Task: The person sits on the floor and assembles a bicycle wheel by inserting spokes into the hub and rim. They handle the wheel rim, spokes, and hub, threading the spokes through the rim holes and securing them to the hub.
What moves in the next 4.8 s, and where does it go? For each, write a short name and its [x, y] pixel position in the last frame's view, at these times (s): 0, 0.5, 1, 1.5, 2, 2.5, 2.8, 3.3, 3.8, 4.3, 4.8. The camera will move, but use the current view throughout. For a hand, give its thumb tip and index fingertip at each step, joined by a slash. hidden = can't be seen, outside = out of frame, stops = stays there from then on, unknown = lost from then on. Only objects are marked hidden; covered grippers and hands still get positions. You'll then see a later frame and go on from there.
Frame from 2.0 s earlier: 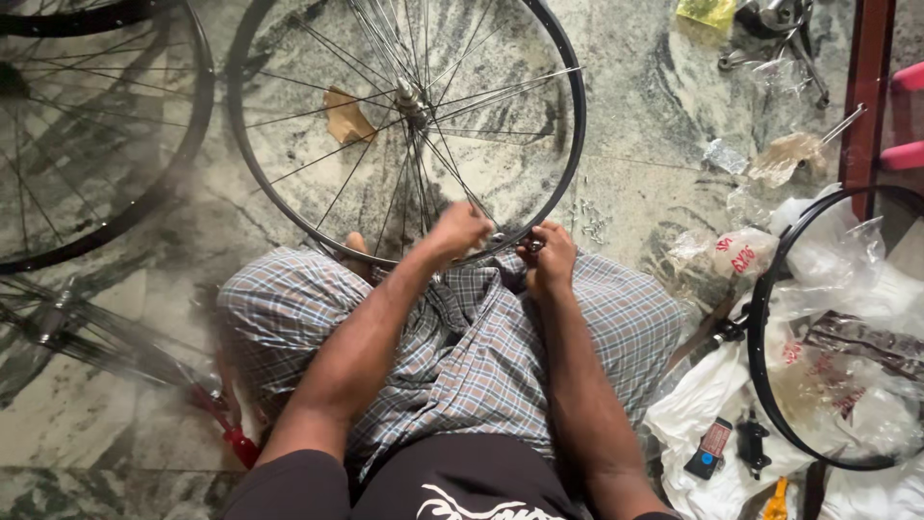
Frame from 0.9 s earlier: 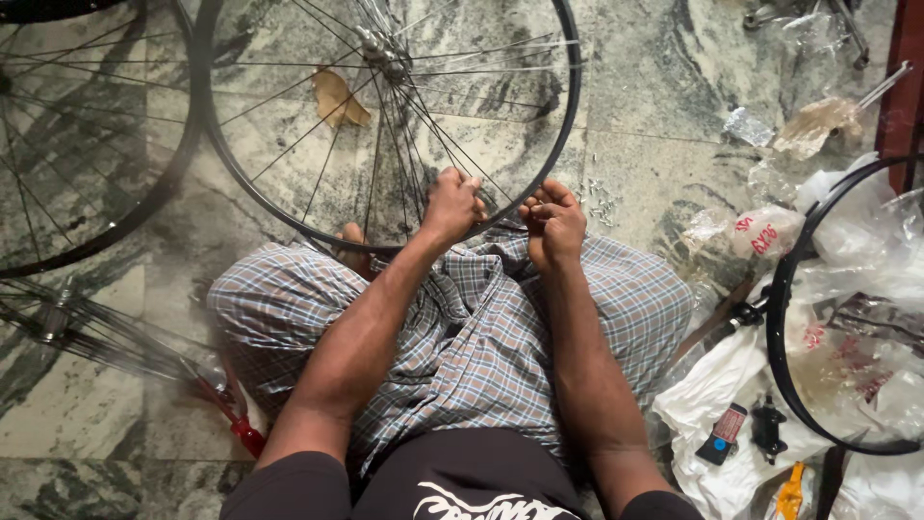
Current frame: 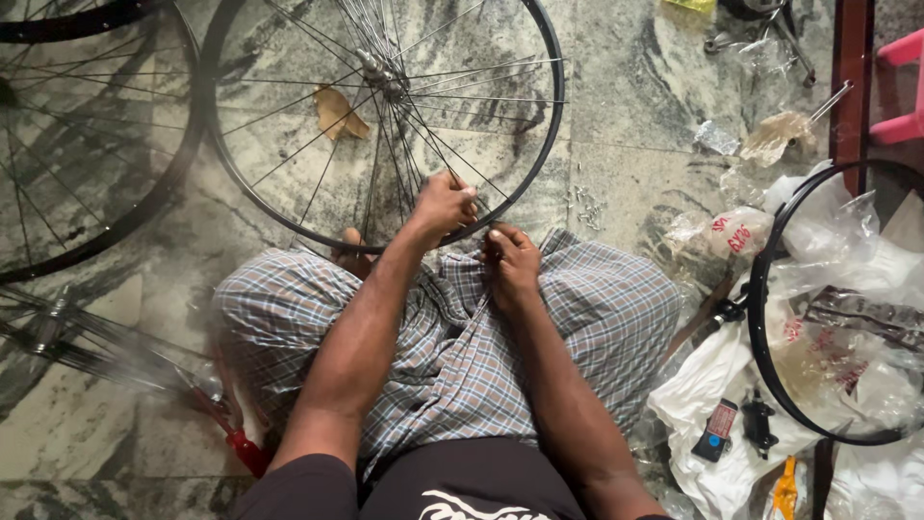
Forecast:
partly laced black bicycle wheel with silver hub: [383, 82] [379, 77] [377, 79] [376, 81] [373, 78] [373, 80] [373, 78] [374, 77] [372, 76] [364, 89] [379, 84]
left hand: [473, 190]/[467, 194] [483, 198]/[472, 199] [480, 191]/[470, 193] [482, 191]/[469, 194] [482, 193]/[469, 196] [482, 194]/[470, 198] [483, 192]/[469, 196] [482, 191]/[470, 194] [482, 192]/[468, 196] [441, 201]/[443, 202] [417, 195]/[407, 193]
right hand: [494, 231]/[493, 226] [488, 229]/[485, 225] [487, 228]/[485, 224] [488, 226]/[487, 222] [504, 221]/[494, 223] [497, 216]/[487, 225] [491, 219]/[490, 212] [493, 219]/[490, 217] [495, 219]/[490, 217] [519, 219]/[520, 209] [521, 217]/[525, 208]

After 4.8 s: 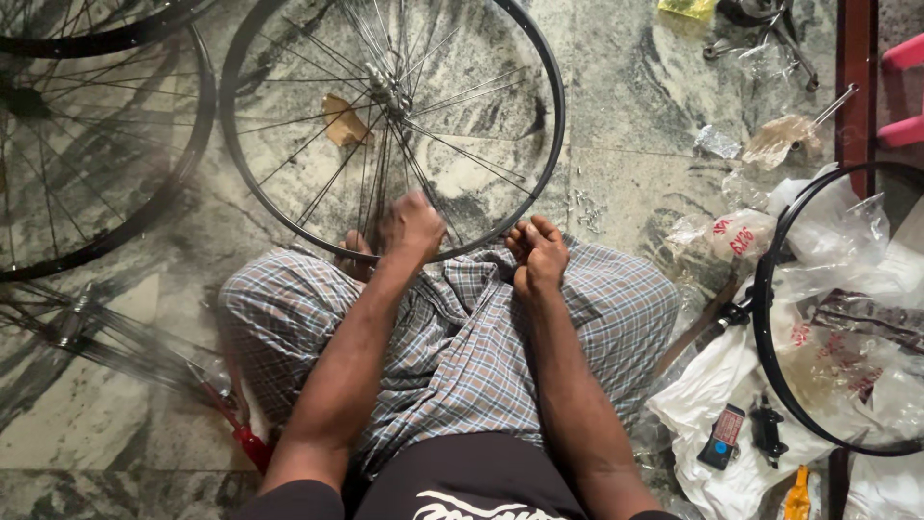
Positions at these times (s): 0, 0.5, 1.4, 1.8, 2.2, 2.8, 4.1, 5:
partly laced black bicycle wheel with silver hub: [393, 97] [409, 97] [406, 93] [422, 84] [406, 80] [413, 78] [413, 90] [414, 93]
left hand: [428, 205]/[418, 202] [486, 212]/[480, 215] [483, 230]/[479, 241] [483, 224]/[473, 222] [489, 208]/[478, 213] [493, 192]/[485, 195] [504, 205]/[495, 213] [508, 208]/[498, 216]
right hand: [531, 227]/[535, 219] [525, 225]/[526, 227] [528, 227]/[529, 230] [536, 218]/[538, 222] [537, 198]/[537, 201] [513, 232]/[514, 232] [515, 226]/[523, 222] [513, 229]/[516, 221]

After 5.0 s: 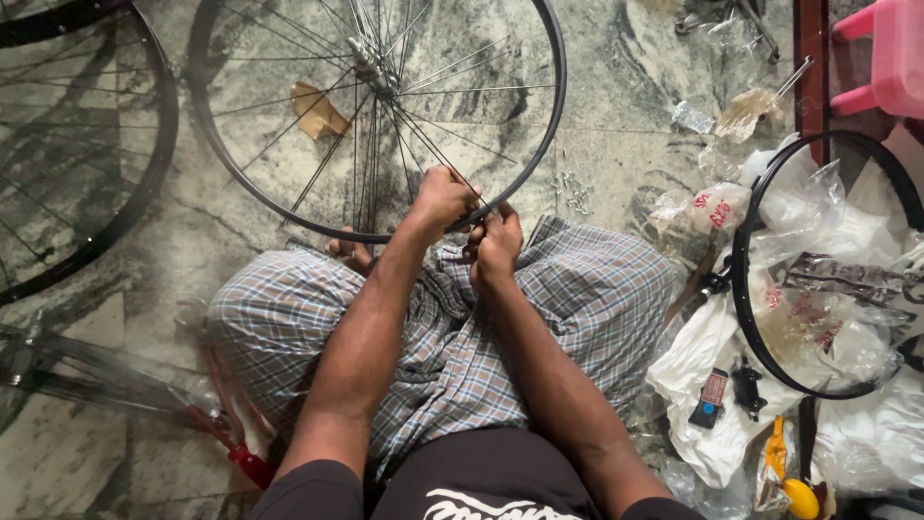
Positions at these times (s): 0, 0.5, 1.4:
left hand: [483, 189]/[474, 198] [484, 192]/[474, 202] [428, 190]/[428, 198]
right hand: [490, 210]/[492, 202] [494, 214]/[498, 204] [501, 194]/[492, 206]

